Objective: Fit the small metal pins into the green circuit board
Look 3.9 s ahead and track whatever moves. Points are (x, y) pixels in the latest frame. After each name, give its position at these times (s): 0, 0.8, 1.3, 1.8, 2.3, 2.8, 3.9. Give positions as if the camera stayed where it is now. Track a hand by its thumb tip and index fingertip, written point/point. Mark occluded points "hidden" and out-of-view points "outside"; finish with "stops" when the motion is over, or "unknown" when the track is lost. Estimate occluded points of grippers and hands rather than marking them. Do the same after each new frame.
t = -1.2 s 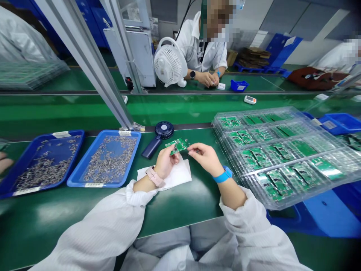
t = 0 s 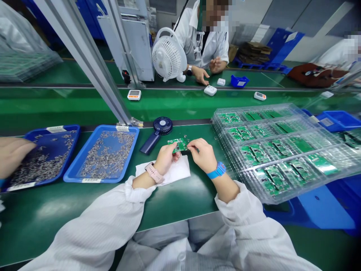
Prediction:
green circuit board: (179, 145) (247, 176) (276, 131) (267, 129) (264, 130) stops
green circuit board: (252, 116) (252, 116) (252, 116) (252, 116) (252, 116) (254, 115) (183, 133)
left hand: (178, 141)/(178, 152) (180, 141)/(187, 161) (179, 140)/(187, 160) (180, 141)/(187, 160) (181, 142)/(187, 160) (180, 141)/(187, 160) (176, 141)/(184, 157)
right hand: (190, 146)/(187, 149) (250, 169)/(246, 174) (278, 126)/(282, 128) (269, 132)/(272, 129) (268, 130)/(272, 128) (258, 118)/(262, 117) (193, 128)/(193, 133)

